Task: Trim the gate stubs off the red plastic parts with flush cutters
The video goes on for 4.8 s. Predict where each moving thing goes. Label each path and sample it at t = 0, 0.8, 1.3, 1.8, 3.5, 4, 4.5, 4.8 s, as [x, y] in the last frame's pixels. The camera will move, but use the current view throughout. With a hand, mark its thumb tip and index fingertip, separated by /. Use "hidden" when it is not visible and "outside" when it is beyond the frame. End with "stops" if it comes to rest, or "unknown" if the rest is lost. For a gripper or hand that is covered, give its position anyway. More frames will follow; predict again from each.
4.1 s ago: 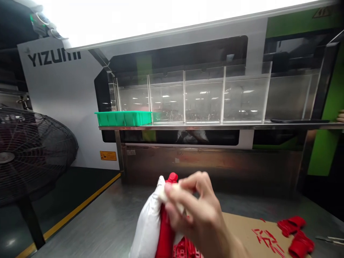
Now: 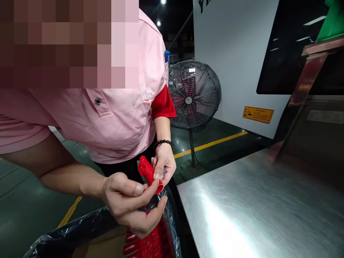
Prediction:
right hand: [143, 133]/[146, 140] [149, 131]/[149, 143] [149, 121]/[147, 132] [137, 130]/[142, 133] unknown

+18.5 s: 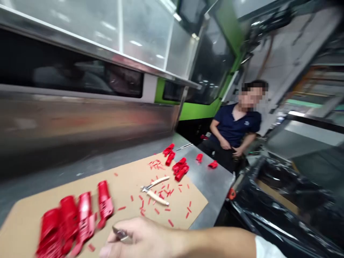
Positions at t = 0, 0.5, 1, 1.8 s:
cream utility knife: [121, 234] [143, 229] [166, 224] outside

